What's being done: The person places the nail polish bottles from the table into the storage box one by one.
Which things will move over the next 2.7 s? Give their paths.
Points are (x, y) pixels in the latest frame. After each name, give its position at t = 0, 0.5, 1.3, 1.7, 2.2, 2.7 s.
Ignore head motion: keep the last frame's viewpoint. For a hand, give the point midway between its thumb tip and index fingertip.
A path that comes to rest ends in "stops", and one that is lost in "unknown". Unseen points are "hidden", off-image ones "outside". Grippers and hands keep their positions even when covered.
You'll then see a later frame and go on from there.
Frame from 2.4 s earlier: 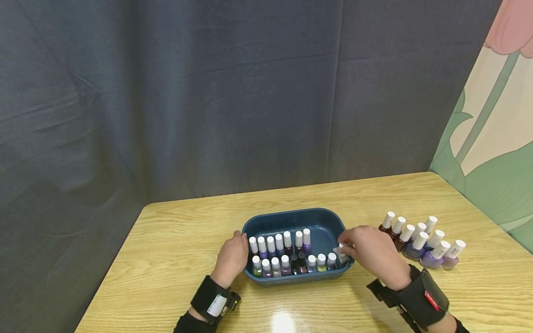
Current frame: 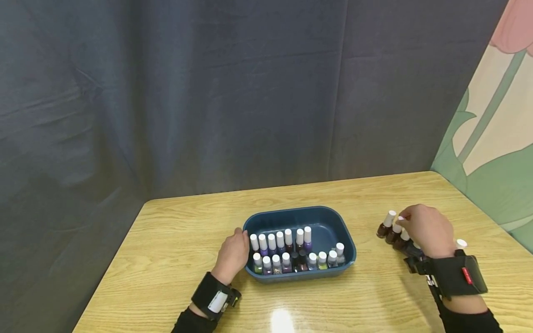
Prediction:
dark red nail polish bottle: (395, 232) (387, 226) (325, 233) (319, 238) stops
right hand: (406, 224) (397, 216) (330, 222) (324, 230) stops

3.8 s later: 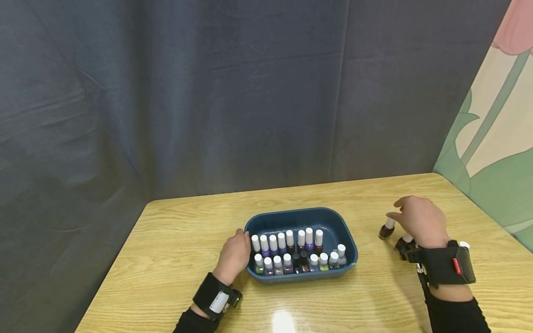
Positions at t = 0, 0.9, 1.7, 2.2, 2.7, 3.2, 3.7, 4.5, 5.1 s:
dark red nail polish bottle: (387, 228) (385, 221) (346, 215) (334, 230) (328, 239) stops
right hand: (397, 214) (398, 214) (362, 203) (340, 219) (334, 229) (332, 233) (333, 233) (411, 225) (416, 229)

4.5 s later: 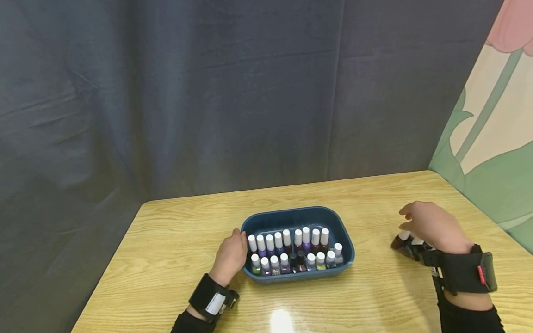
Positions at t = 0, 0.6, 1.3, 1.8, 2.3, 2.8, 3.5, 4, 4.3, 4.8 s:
dark red nail polish bottle: (401, 240) (400, 237) (388, 217) (363, 210) (345, 215) (336, 230) (333, 236) stops
right hand: (407, 224) (411, 227) (397, 208) (375, 201) (355, 206) (342, 220) (338, 228) stops

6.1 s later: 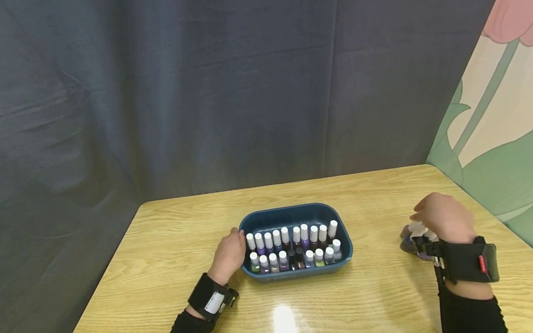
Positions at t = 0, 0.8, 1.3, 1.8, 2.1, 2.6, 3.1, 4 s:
mauve nail polish bottle: (409, 231) (408, 229) (397, 209) (368, 199) (347, 206) (325, 209) (326, 215) (325, 221)
right hand: (420, 216) (422, 222) (412, 202) (384, 189) (360, 195) (333, 199) (333, 206) (332, 214)

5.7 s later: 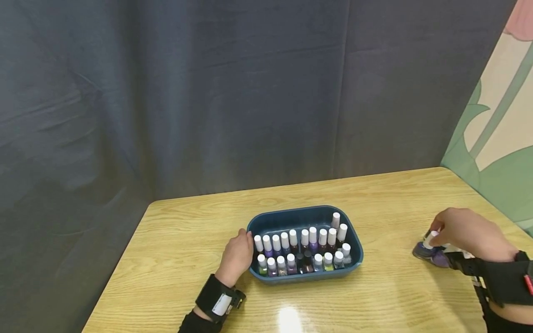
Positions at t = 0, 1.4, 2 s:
dark blue nail polish bottle: hidden (395, 214) (365, 195)

